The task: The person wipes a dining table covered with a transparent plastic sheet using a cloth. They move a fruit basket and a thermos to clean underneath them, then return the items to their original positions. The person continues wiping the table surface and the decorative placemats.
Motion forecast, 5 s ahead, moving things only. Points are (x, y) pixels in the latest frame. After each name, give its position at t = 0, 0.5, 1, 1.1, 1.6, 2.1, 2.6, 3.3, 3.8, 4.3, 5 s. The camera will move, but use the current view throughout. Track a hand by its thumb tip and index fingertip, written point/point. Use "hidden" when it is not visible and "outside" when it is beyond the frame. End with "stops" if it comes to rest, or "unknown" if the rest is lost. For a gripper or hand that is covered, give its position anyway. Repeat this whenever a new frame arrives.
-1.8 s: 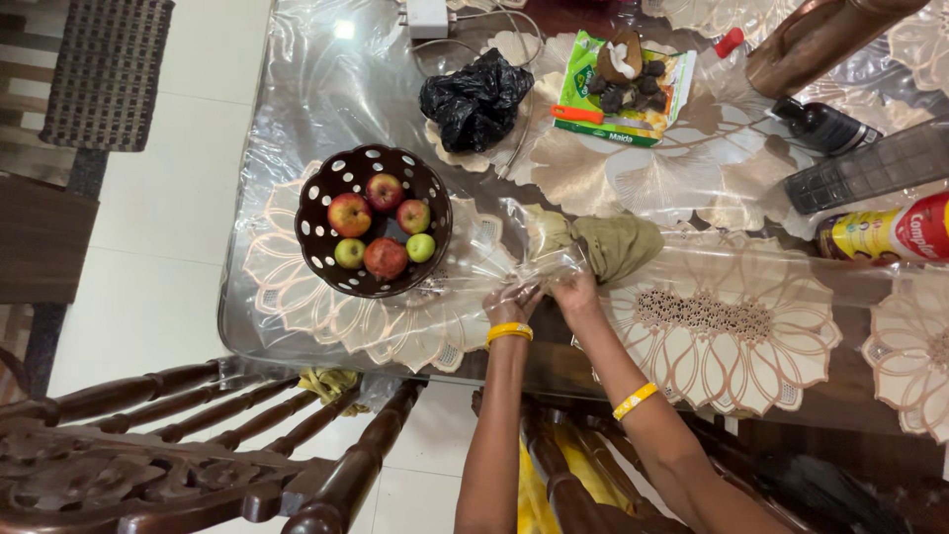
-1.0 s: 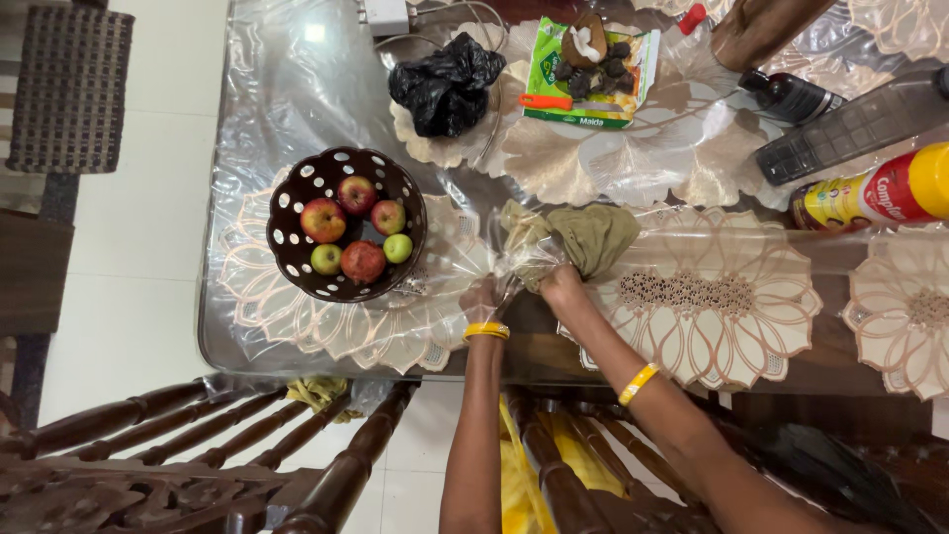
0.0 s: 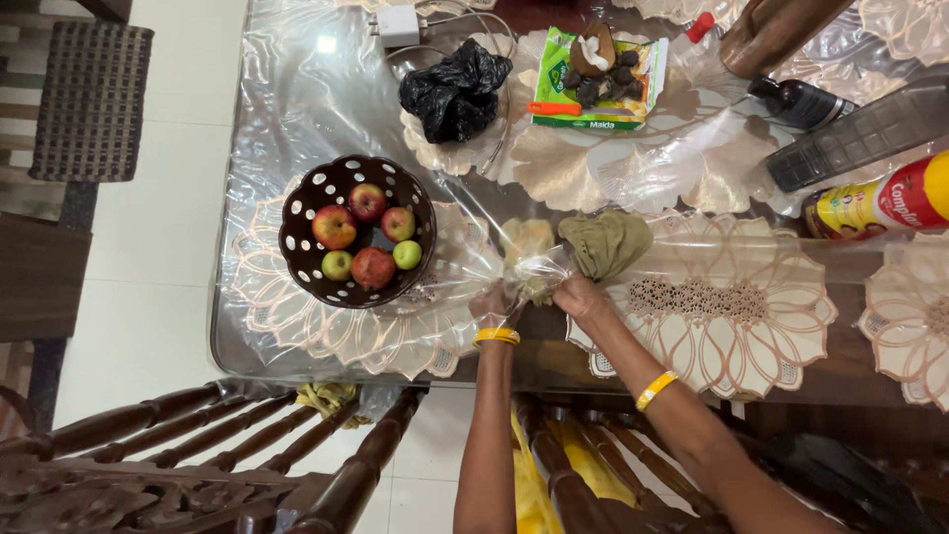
olive green wiping cloth: (578, 249) (572, 263) (565, 274) (569, 265) (609, 328) (610, 347) (610, 347) (610, 347) (610, 347) (610, 347) (604, 353)
transparent plastic table sheet: (586, 175) (592, 178) (626, 197) (632, 193) (656, 206) (687, 205) (687, 205) (687, 205) (687, 205) (655, 188) (633, 204)
Complan jar with yellow lid: (890, 200) (890, 200) (890, 200) (890, 200) (890, 200) (890, 200) (891, 196) (849, 208) (754, 133) (762, 116) (762, 116)
left hand: (512, 283)/(503, 281) (494, 285)/(500, 286) (570, 360)/(572, 340) (566, 348)/(570, 319) (568, 346)/(576, 296) (539, 303)/(549, 268) (561, 287)/(587, 254) (558, 287)/(569, 259) (555, 293)/(569, 261) (564, 264)/(563, 251) (564, 267)/(555, 235)
right hand: (550, 254)/(546, 251) (540, 298)/(528, 285) (596, 249)/(617, 236) (598, 258)/(614, 257) (650, 353)/(657, 352) (756, 295)/(758, 302) (925, 201)/outside (858, 221)/(942, 176) (756, 140)/(823, 87) (689, 207)/(720, 167) (571, 322)/(563, 300)

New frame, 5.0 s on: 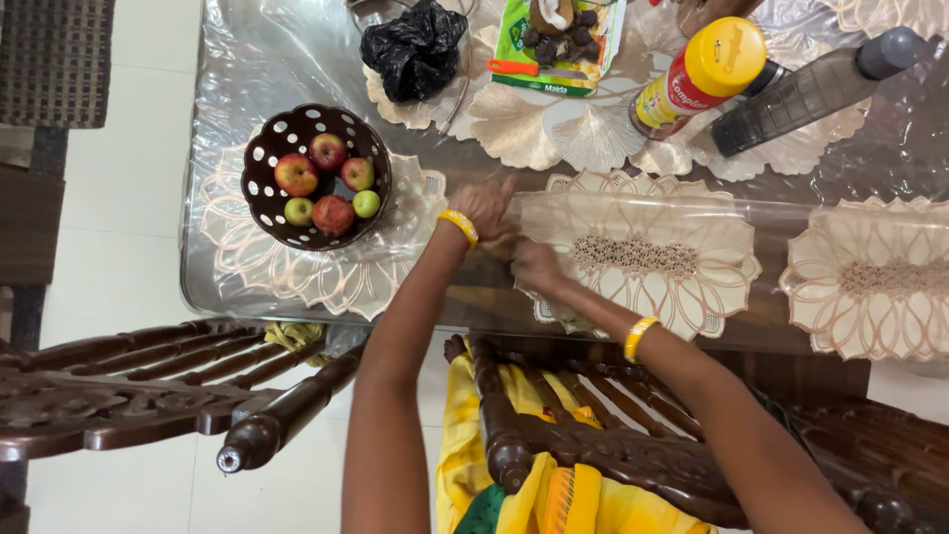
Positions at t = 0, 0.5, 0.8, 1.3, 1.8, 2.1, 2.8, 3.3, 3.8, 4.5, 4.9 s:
olive green wiping cloth: (546, 297) (533, 261) (512, 246) (506, 194) (492, 202) (491, 230) (494, 226) (511, 194) (490, 227) (540, 252) (522, 308)
transparent plastic table sheet: (571, 156) (571, 154) (577, 147) (574, 138) (564, 139) (561, 149) (569, 144) (571, 133) (571, 143) (576, 159) (576, 166)
left hand: (511, 216)/(504, 185) (501, 209)/(498, 207) (503, 225)/(497, 225) (505, 264)/(504, 247) (509, 279)/(502, 268) (488, 222)/(471, 194) (492, 235)/(465, 200) (493, 243)/(461, 206) (500, 247)/(465, 212) (498, 249)/(470, 212) (493, 286)/(479, 248)
right hand: (514, 266)/(509, 247) (542, 230)/(539, 225) (522, 220)/(511, 216) (503, 208)/(508, 194) (506, 222)/(503, 207) (490, 239)/(480, 234) (502, 237)/(493, 219) (532, 215)/(543, 174) (510, 228)/(507, 193) (561, 254)/(558, 241) (520, 308)/(511, 288)

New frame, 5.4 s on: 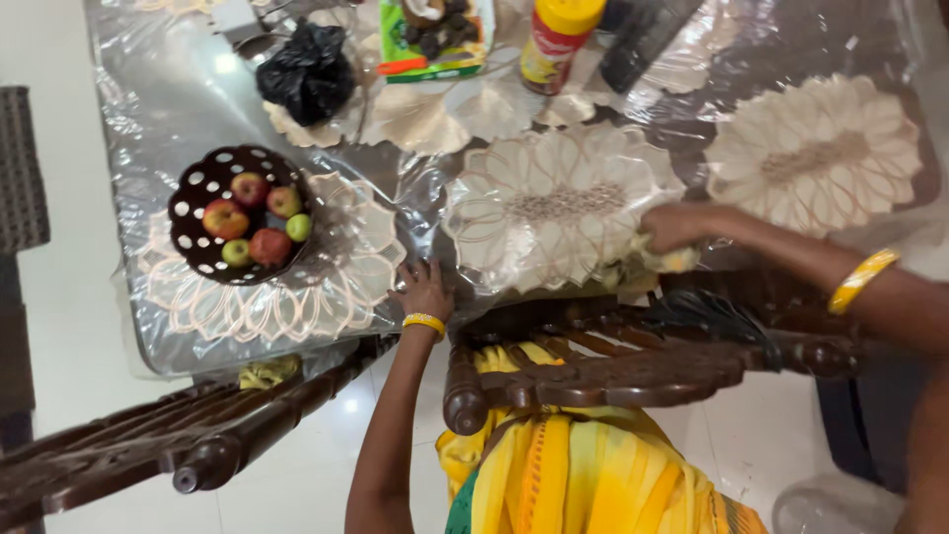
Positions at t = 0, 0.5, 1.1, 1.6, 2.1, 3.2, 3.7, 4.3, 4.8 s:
olive green wiping cloth: (645, 261) (596, 206) (533, 135) stops
transparent plastic table sheet: (497, 133) (499, 142) (491, 152) (490, 151) (478, 138) (449, 168) (448, 164) (450, 156) (437, 165)
left hand: (454, 291)/(434, 258) (483, 301)/(478, 267) (460, 288)/(465, 271) (452, 281)/(461, 267) (452, 307)/(448, 302) (358, 352)/(357, 348) (338, 338)/(338, 338) (329, 352)/(332, 355) (369, 318)/(317, 329)

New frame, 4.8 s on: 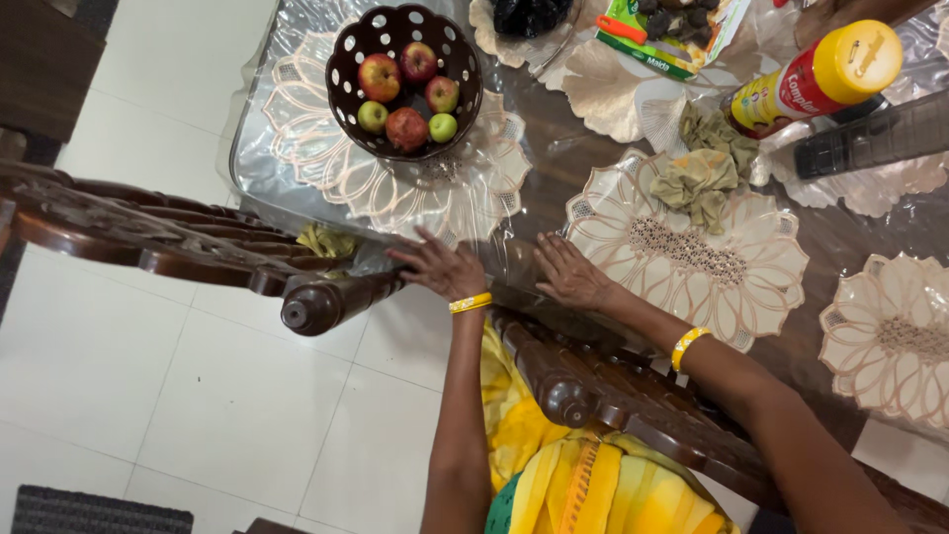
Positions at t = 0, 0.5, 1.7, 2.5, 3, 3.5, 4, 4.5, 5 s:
transparent plastic table sheet: (615, 141) (626, 141) (609, 121) (601, 111) (603, 123) (605, 126) (567, 137) (611, 143) (611, 146)
brown perforated basket of fruit: (403, 82) (403, 82) (403, 82) (404, 86) (455, 77) (448, 86) (426, 91) stops
left hand: (460, 245)/(414, 228) (483, 236)/(448, 212) (476, 221)/(469, 189) (330, 143)/(304, 96) (321, 121)/(267, 84) (254, 110)/(240, 99) (339, 106)/(305, 59) (351, 129)/(327, 86) (453, 233)/(447, 227)
right hand: (539, 287)/(539, 251) (538, 292)/(539, 257) (476, 224)/(478, 216) (448, 124)/(448, 126) (498, 136)/(494, 133) (487, 140)/(482, 138) (436, 201)/(445, 165) (420, 264)/(405, 237) (548, 232)/(564, 199)

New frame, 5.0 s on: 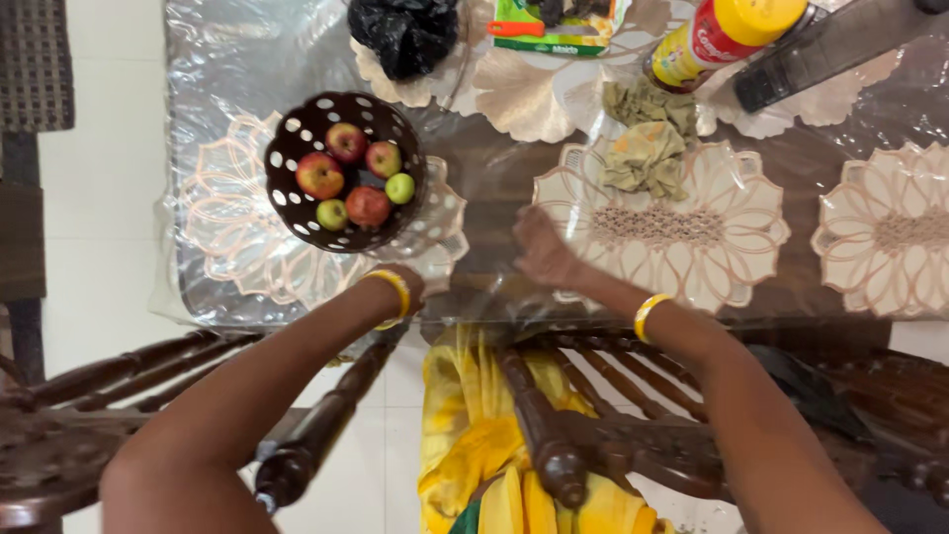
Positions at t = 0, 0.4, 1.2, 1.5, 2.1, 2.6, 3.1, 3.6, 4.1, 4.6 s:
olive green wiping cloth: (647, 141) (647, 141) (647, 141) (647, 141) (643, 138) (673, 202) (645, 230) (668, 233) (754, 212) (748, 260)
transparent plastic table sheet: (549, 148) (569, 144) (592, 159) (598, 163) (635, 121) stops
left hand: (418, 301)/(411, 294) (502, 283)/(488, 240) (508, 291)/(491, 250) (586, 269)/(577, 229) (601, 247)/(594, 215) (636, 267)/(602, 201) stops
right hand: (513, 261)/(518, 222) (533, 302)/(530, 291) (607, 327)/(591, 283) (605, 325)/(590, 280) (636, 186)/(632, 159) (702, 270)/(698, 264) (671, 211)/(651, 190) (670, 236)/(664, 210) (774, 217)/(752, 216) (737, 276)/(733, 281)

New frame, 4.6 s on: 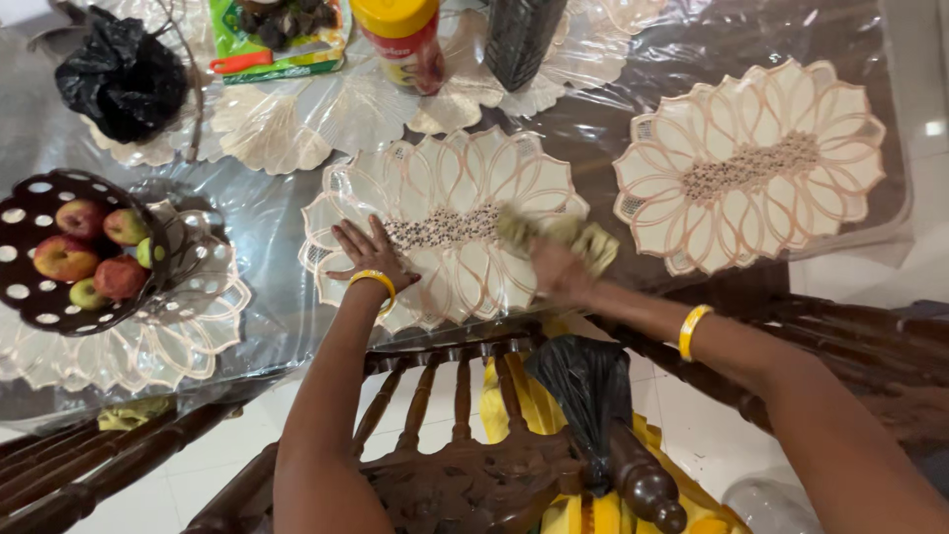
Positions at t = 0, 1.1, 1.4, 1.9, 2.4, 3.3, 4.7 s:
olive green wiping cloth: (560, 242) (593, 221) (584, 173) (584, 212) (589, 216) (478, 338) (515, 175)
left hand: (423, 279)/(369, 216) (425, 277)/(371, 217) (422, 279)/(371, 219) (417, 264)/(384, 218) (462, 222)/(437, 188) (345, 244)/(334, 228) (448, 198)/(416, 174)
right hand: (539, 264)/(541, 269) (583, 199)/(580, 187) (594, 236)/(586, 197) (607, 267)/(587, 228) (605, 264)/(589, 228) (424, 326)/(393, 313) (538, 177)/(535, 160)

